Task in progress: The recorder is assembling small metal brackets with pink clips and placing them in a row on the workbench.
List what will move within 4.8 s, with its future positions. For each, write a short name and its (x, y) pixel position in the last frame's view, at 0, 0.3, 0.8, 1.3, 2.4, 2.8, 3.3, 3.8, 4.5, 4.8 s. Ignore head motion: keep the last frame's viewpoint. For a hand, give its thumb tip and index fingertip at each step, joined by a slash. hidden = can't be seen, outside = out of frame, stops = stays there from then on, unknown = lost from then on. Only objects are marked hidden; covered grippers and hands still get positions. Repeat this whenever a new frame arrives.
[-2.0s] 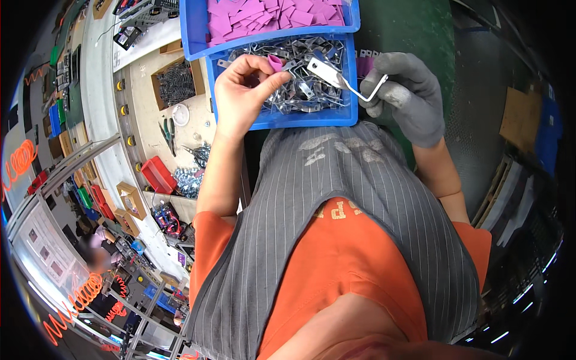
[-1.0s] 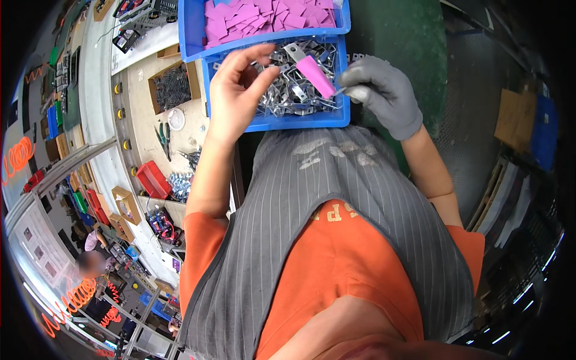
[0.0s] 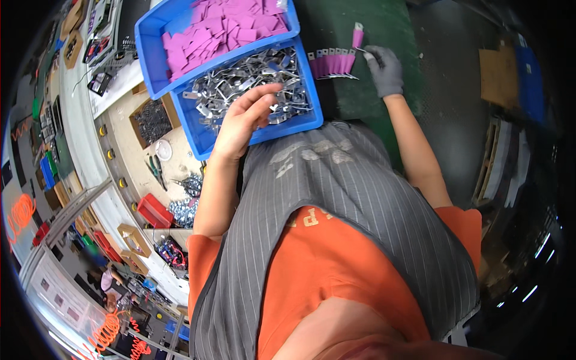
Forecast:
bent metal bracket: (357, 40) (354, 64) stops
pink sleeve clip: (357, 38) (354, 63) stops
bent metal bracket: hidden hidden hidden hidden (261, 96) (281, 94) (262, 86) (264, 90) (364, 61) (359, 65)
pink sleeve clip: hidden hidden hidden hidden (242, 97) (256, 106) (260, 85) (264, 91) (365, 60) (359, 64)
left hand: (273, 96)/(281, 87) (255, 101)/(262, 94) (242, 97)/(246, 93) (197, 47)/(179, 54) (255, 102)/(245, 84) (266, 112)/(262, 94) (267, 98)/(266, 87) (260, 88)/(281, 76) (176, 65)/(187, 50) (185, 57)/(185, 47)
right hand: (370, 54)/(369, 48) (366, 79)/(364, 74) (287, 93)/(279, 86) (280, 91)/(274, 88) (312, 85)/(288, 72) (318, 76)/(292, 59) (299, 101)/(292, 87) (303, 108)/(297, 96) (372, 76)/(377, 69) (296, 93)/(286, 81)

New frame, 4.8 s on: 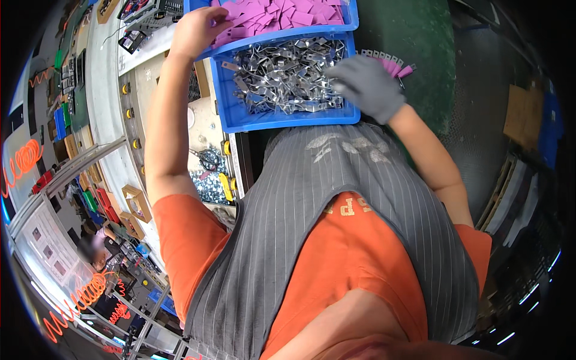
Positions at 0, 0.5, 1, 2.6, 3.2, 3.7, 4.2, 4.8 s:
bent metal bracket: hidden hidden (302, 84) (331, 83) (404, 70) (396, 75) stops
pink sleeve clip: hidden (244, 78) (279, 85) (331, 82) (405, 70) (396, 74) stops
left hand: (231, 27)/(233, 18) (243, 77)/(253, 65) (287, 91)/(280, 89) (306, 93)/(302, 70) (308, 96)/(311, 89) (300, 104)/(302, 96) (270, 85)/(271, 82) (251, 22)/(249, 13)
right hand: (339, 86)/(331, 72) (301, 71)/(296, 62) (322, 87)/(311, 75) (358, 99)/(352, 86) (407, 85)/(407, 79) (401, 92)/(400, 83) (328, 85)/(318, 76) (324, 92)/(316, 86)

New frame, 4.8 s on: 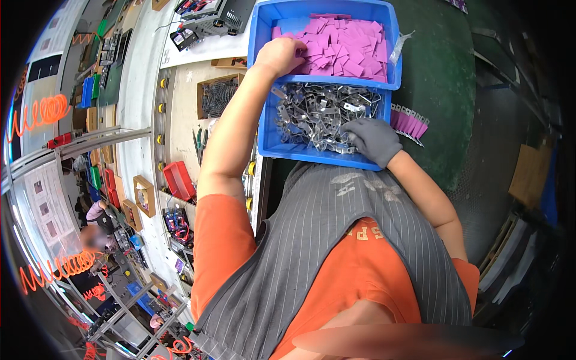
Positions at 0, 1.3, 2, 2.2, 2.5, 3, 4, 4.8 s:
bent metal bracket: hidden hidden (355, 129) (369, 122) (376, 144) (363, 136) (419, 131) (425, 133)
pink sleeve clip: hidden hidden (316, 51) (330, 103) (342, 120) (358, 130) (419, 130) (425, 132)
left hand: (305, 57)/(305, 48) (304, 48)/(299, 47) (315, 54)/(311, 54) (332, 109)/(325, 108) (339, 126)/(338, 115) (345, 129)/(349, 115) (328, 122)/(332, 115) (309, 56)/(310, 51)
right hand: (355, 137)/(349, 129) (354, 138)/(348, 128) (362, 135)/(356, 125) (397, 136)/(388, 127) (409, 156)/(400, 147) (387, 148)/(382, 136) (425, 147)/(425, 141) (364, 114)/(363, 107)

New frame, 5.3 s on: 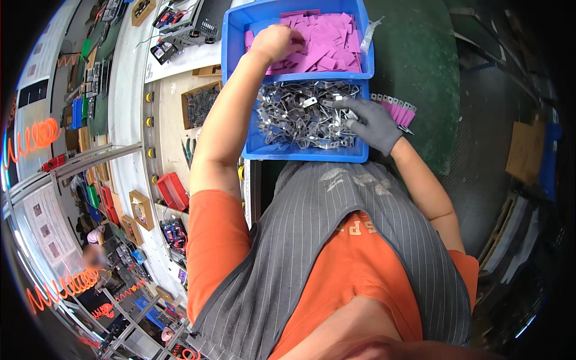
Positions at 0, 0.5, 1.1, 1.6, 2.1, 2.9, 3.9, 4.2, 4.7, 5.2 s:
bent metal bracket: hidden (362, 121) (353, 145) (350, 146) (338, 119) (350, 120) (409, 120) stops
pink sleeve clip: hidden (289, 61) (324, 121) (324, 135) (322, 103) (348, 119) (410, 120) stops
bent metal bracket: hidden hidden hidden hidden hidden hidden hidden hidden (338, 138) (350, 117)
left hand: (301, 48)/(302, 39) (293, 53)/(297, 56) (323, 126)/(321, 114) (330, 141)/(344, 107) (312, 117)/(311, 90) (347, 117)/(361, 115) (288, 103)/(291, 100) (272, 58)/(271, 53) (284, 49)/(280, 45) (303, 100)/(294, 102)
right hand: (354, 122)/(342, 98) (375, 122)/(363, 112) (389, 159)/(375, 150) (376, 140)/(360, 134) (364, 131)/(354, 124) (376, 140)/(374, 129) (348, 129)/(343, 125) (350, 130)/(348, 130) (350, 139)/(339, 131) (388, 123)/(377, 112)

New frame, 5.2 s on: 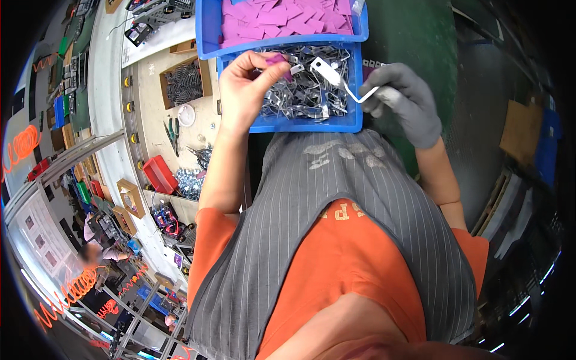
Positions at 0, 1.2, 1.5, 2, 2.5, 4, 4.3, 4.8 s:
bent metal bracket: (342, 84) (418, 89) (407, 91) stops
pink sleeve clip: (279, 65) (419, 88) (407, 90) stops
bent metal bracket: hidden hidden hidden hidden (309, 84) (350, 120) (357, 82) (363, 95)
pink sleeve clip: hidden hidden hidden hidden hidden (326, 111) (357, 82) (362, 97)
left hand: (288, 67)/(278, 69) (289, 101)/(291, 88) (290, 102)/(292, 92) (270, 97)/(269, 91) (263, 42)/(264, 35) (318, 115)/(325, 98) (313, 92)/(317, 76) (353, 103)/(360, 100)
right hand: (385, 92)/(372, 79) (424, 104)/(426, 100) (415, 108)/(417, 102) (314, 93)/(309, 89) (333, 79)/(325, 74) (381, 125)/(365, 118) (381, 97)/(381, 86) (378, 122)/(379, 110)

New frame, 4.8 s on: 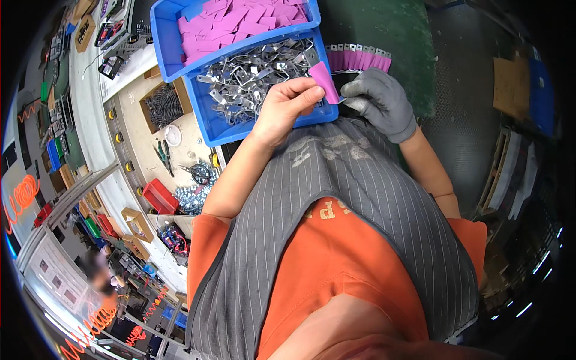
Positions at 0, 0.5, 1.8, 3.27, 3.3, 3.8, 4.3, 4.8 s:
bent metal bracket: (324, 81) (393, 68) (387, 69) stops
pink sleeve clip: (324, 83) (393, 68) (388, 68) stops
bent metal bracket: hidden hidden hidden (271, 87) (274, 83) (289, 96) (288, 101) (277, 91)
pink sleeve clip: hidden hidden hidden (235, 109) (237, 108) (272, 123) (272, 117) (276, 114)
left hand: (321, 91)/(329, 86) (272, 84)/(275, 78) (247, 18)/(236, 13) (239, 114)/(238, 100) (242, 116)/(241, 102) (273, 135)/(275, 117) (276, 128)/(276, 110) (280, 124)/(278, 108)
right hand: (351, 104)/(350, 92) (405, 83)/(404, 79) (294, 101)/(287, 101) (277, 101)/(271, 103) (275, 100)/(268, 100) (280, 107)/(272, 103) (286, 111)/(278, 105) (316, 59)/(286, 51)

